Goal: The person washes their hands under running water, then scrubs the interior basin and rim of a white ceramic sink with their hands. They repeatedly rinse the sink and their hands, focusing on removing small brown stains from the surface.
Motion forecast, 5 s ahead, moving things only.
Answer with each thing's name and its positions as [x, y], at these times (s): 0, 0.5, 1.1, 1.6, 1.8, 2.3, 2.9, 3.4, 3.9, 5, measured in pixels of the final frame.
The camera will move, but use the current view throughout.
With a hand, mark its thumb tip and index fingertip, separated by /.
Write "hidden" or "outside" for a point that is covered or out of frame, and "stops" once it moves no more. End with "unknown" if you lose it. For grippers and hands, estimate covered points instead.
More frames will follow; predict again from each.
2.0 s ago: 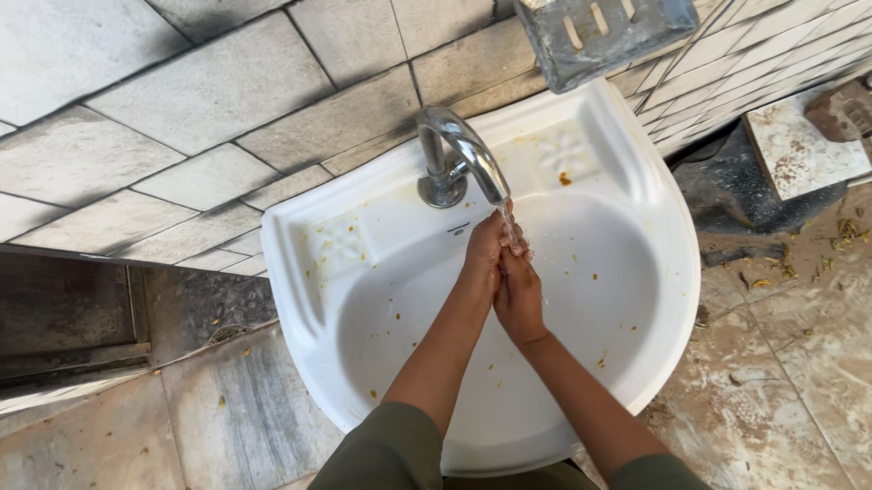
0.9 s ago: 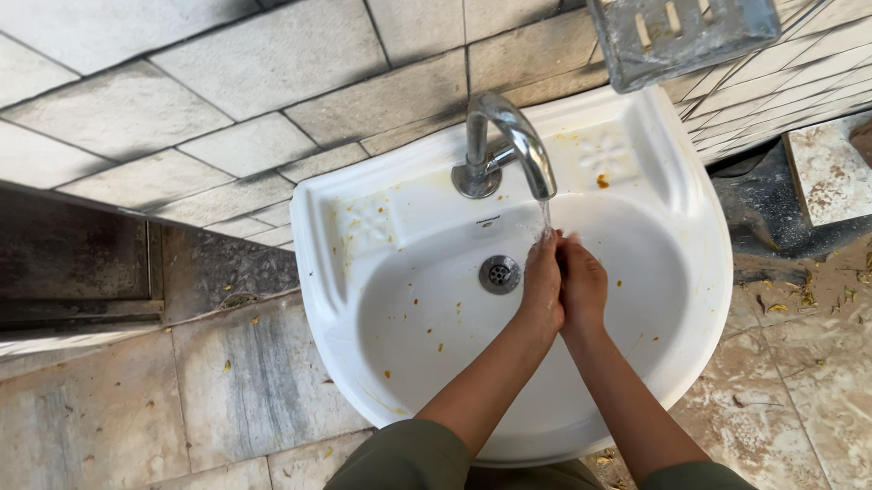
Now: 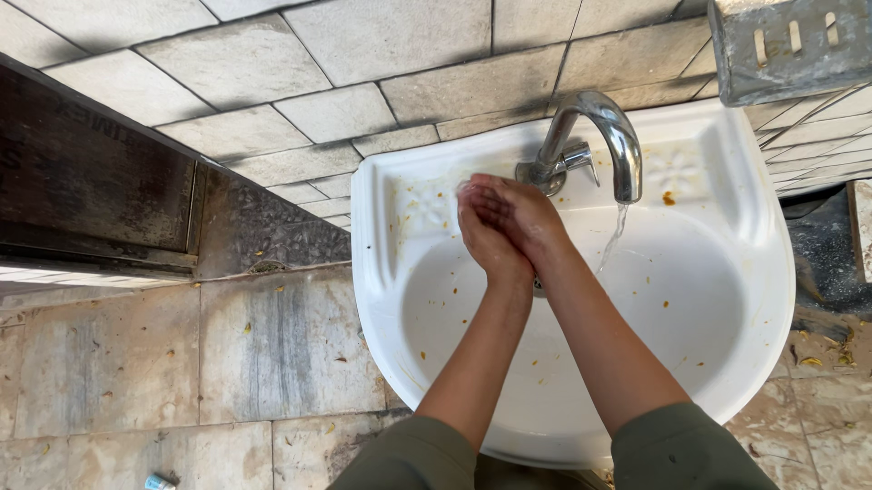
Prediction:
left hand: [464, 210]/[476, 184] [570, 225]/[609, 233] [625, 163]/[607, 148] [587, 176]/[594, 179] [573, 151]/[591, 178] [498, 248]/[522, 269] [508, 401]/[503, 381] [524, 363]/[521, 338] [576, 320]/[581, 332] [537, 269]/[550, 308]
right hand: [504, 182]/[488, 182] [623, 244]/[619, 258] [695, 175]/[697, 173] [603, 228]/[609, 232] [610, 225]/[617, 232] [519, 277]/[512, 283] [560, 382]/[572, 345] [579, 361]/[583, 314] [566, 368]/[580, 321] [563, 347]/[554, 325]

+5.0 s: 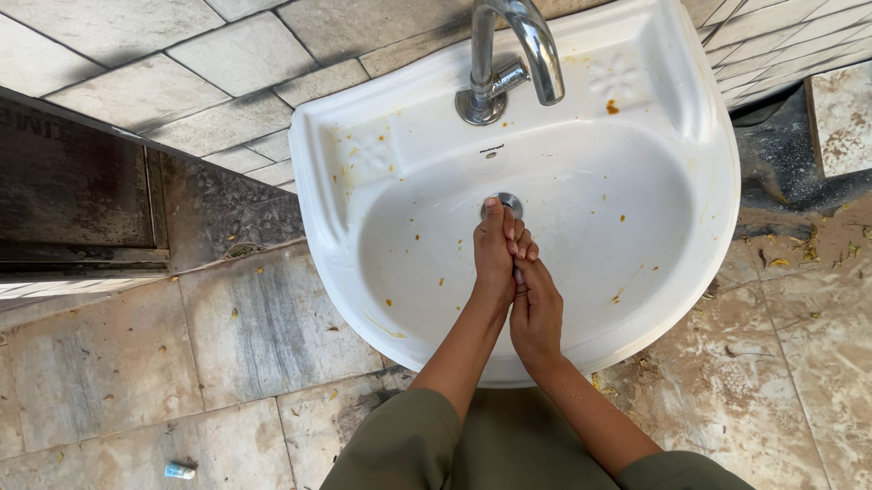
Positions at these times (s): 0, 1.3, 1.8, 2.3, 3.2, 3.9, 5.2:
left hand: [485, 200]/[505, 237] [493, 211]/[535, 182] [496, 234]/[536, 219] [501, 271]/[505, 262] [585, 326]/[574, 286] [572, 369]/[572, 313] [639, 342]/[631, 263]
right hand: [520, 272]/[510, 253] [484, 242]/[489, 204] [527, 199]/[526, 179] [486, 243]/[494, 212] [679, 221]/[671, 192] [650, 175]/[714, 114] [645, 182]/[716, 126]

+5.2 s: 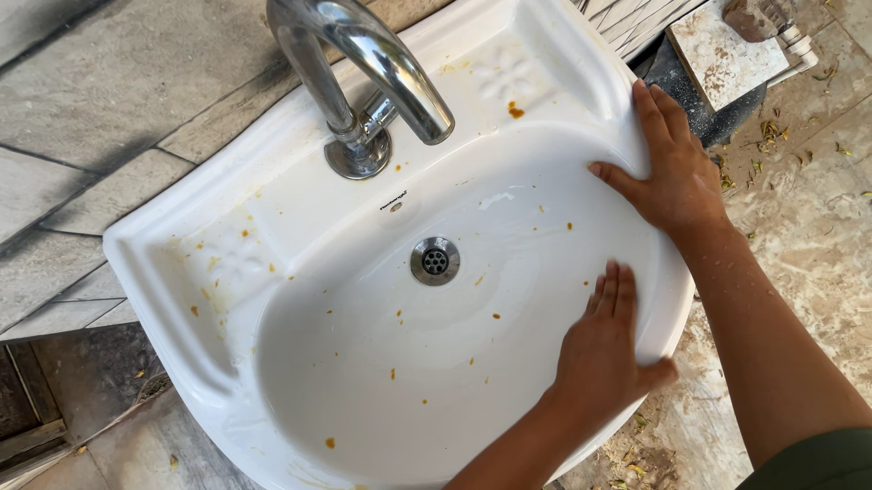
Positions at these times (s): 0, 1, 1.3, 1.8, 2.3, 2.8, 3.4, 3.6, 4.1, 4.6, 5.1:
left hand: [666, 363]/[614, 269] [658, 384]/[605, 281] [635, 421]/[592, 319] [643, 406]/[598, 314] [628, 420]/[591, 331] [649, 406]/[598, 313] [663, 445]/[596, 302] [695, 482]/[634, 324] [626, 429]/[575, 323] [619, 400]/[581, 305] [615, 346]/[582, 263]

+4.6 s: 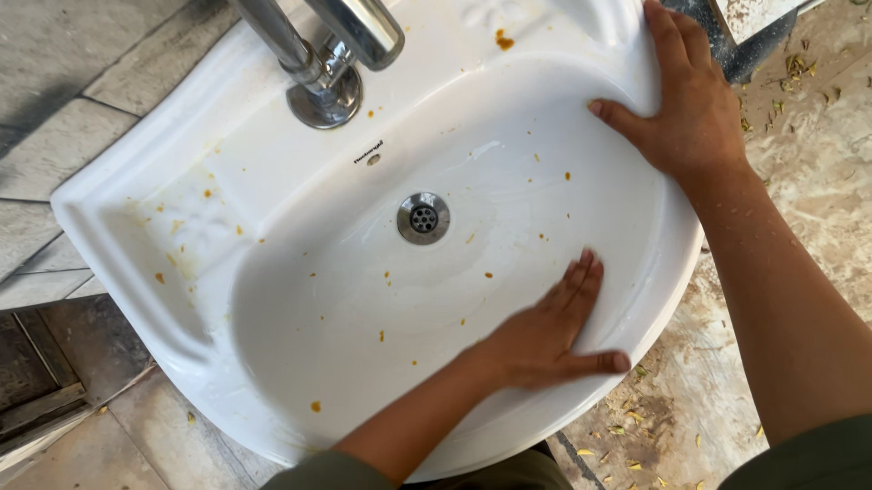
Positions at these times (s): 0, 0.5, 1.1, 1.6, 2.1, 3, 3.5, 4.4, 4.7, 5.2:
left hand: [622, 363]/[585, 261] [620, 305]/[587, 216] [603, 234]/[559, 162] [610, 261]/[570, 188] [610, 230]/[562, 161] [612, 254]/[566, 182] [619, 225]/[574, 165] [673, 343]/[675, 269] [702, 213]/[644, 155] [553, 393]/[542, 317]
right hand: [597, 113]/[661, 2] [597, 116]/outside [597, 117]/[668, 0] [594, 116]/outside [594, 119]/[660, 4] [594, 117]/[659, 4] [597, 119]/[662, 4] [631, 24]/outside [628, 39]/outside [591, 116]/[644, 44]

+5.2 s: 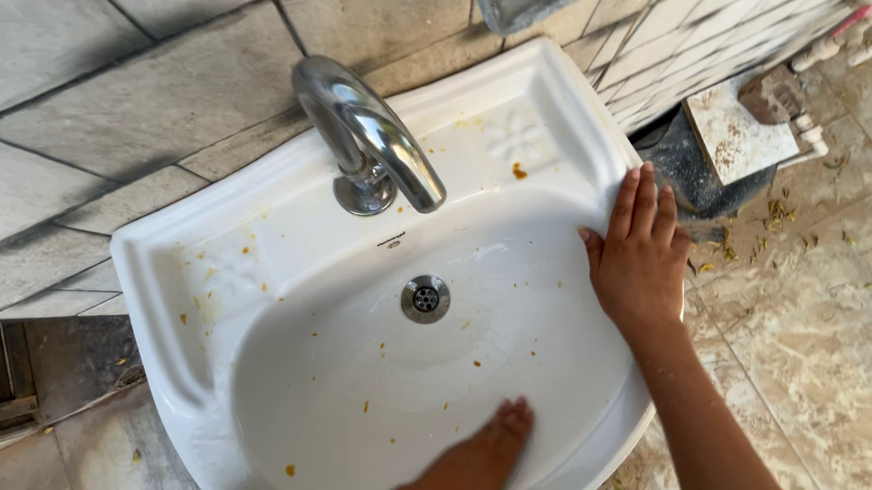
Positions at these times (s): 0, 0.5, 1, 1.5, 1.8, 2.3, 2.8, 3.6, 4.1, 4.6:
left hand: [526, 464]/[525, 388] [406, 199]/[448, 163] [427, 173]/[461, 116] [427, 168]/[455, 117] [431, 163]/[462, 117] [430, 170]/[464, 114] [414, 179]/[452, 116] [424, 155]/[458, 106] [427, 185]/[451, 114] [425, 192]/[446, 120]
right hand: [589, 219]/[640, 169] [480, 176]/[509, 113] [552, 61]/[595, 41] [585, 93]/[621, 57] [574, 55]/[591, 37] [573, 53]/[581, 68] [459, 102]/[480, 68] [420, 147]/[418, 88] [460, 104]/[488, 46] outside

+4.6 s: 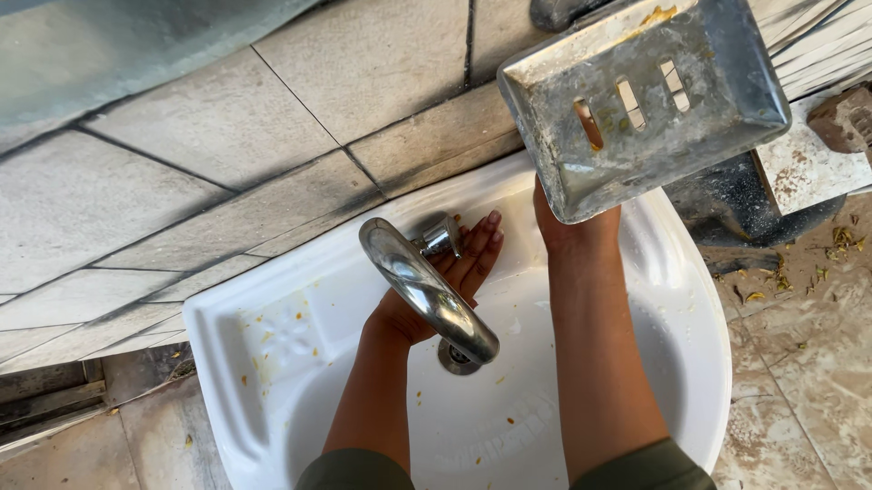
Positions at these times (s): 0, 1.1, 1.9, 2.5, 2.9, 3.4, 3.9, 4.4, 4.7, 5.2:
left hand: [471, 296]/[497, 235] [389, 341]/[416, 301] [395, 339]/[419, 293] [397, 339]/[420, 292] [398, 337]/[419, 291] [397, 338]/[417, 293] [394, 336]/[413, 292] [396, 335]/[417, 289] stops
right hand: [594, 129]/[582, 103] [475, 220]/[489, 193] [423, 300]/[471, 223] [483, 270]/[484, 215] [480, 262]/[465, 213] [550, 139]/[507, 150] [490, 247]/[445, 208] [544, 242]/[549, 200] [496, 244]/[542, 192] [512, 226]/[549, 180]

